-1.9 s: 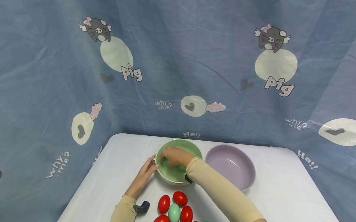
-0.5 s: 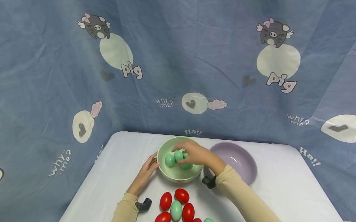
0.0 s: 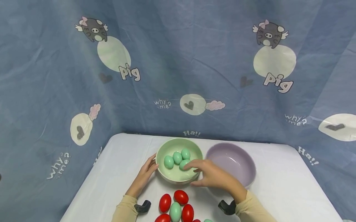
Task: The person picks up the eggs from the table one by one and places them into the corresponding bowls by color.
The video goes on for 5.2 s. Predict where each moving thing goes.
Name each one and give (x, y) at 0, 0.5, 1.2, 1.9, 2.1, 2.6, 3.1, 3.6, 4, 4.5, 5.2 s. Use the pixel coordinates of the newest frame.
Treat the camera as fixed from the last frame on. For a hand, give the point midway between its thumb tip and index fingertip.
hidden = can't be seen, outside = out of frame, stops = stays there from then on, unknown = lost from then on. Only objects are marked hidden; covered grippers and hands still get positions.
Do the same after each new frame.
mint green egg: (208, 221) hidden hidden hidden hidden (210, 217) (205, 196) (193, 174) (186, 162) (179, 156) (169, 152)
right hand: (182, 177) (193, 207) outside outside outside (201, 215) (196, 196) (184, 174) (177, 162) (170, 154) (161, 152)

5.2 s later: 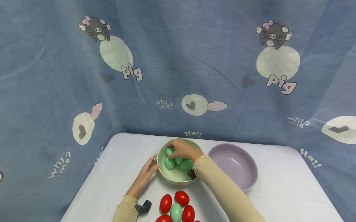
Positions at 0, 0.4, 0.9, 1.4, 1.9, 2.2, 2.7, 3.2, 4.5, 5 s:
right hand: (162, 153) (164, 155) (166, 157) (167, 156) (169, 165) (170, 174) (170, 192) (170, 208) (167, 217) (167, 216)

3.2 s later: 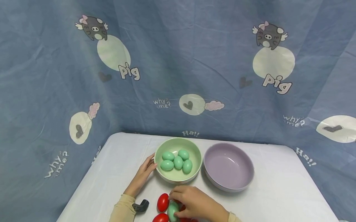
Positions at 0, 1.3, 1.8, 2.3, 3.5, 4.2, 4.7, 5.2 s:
mint green egg: (173, 212) hidden hidden (171, 213) (178, 179) (179, 160) (179, 153) (177, 151)
right hand: (167, 207) (164, 216) (165, 215) (166, 216) (169, 179) (172, 158) (171, 151) (169, 150)

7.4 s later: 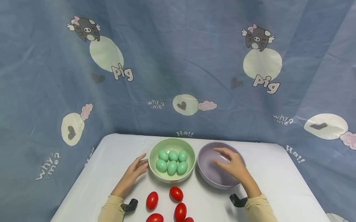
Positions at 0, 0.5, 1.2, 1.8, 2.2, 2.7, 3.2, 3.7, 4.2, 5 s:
red egg: (152, 200) (152, 200) (152, 200) (155, 200) (156, 198) (161, 191) (173, 185) (188, 176) (210, 166) (237, 167)
left hand: (142, 158) (146, 180) (151, 195) (153, 198) (153, 195) (158, 188) (169, 183) (184, 173) (204, 164) (231, 166)
right hand: (207, 154) (234, 163) (235, 169) stops

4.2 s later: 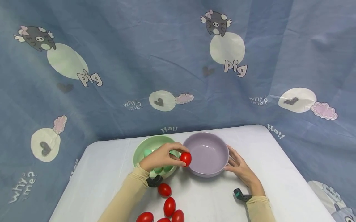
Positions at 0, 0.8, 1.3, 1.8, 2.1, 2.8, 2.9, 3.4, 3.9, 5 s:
red egg: (186, 159) (217, 156) (222, 156) (223, 159) (222, 159) (220, 161) (218, 161) (196, 159) stops
left hand: (183, 158) (212, 155) (217, 155) (217, 159) (217, 159) (215, 158) (214, 157) (207, 152) (188, 155) (144, 198)

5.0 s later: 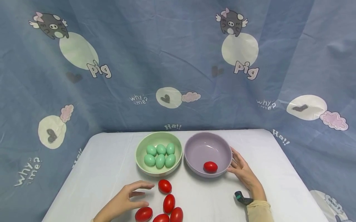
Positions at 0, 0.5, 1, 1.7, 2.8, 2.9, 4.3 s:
red egg: (144, 214) (144, 214) (144, 216) (146, 208) (163, 180) (166, 176) (201, 155)
left hand: (146, 193) (146, 213) (145, 214) (146, 205) (161, 179) (164, 176) (200, 155)

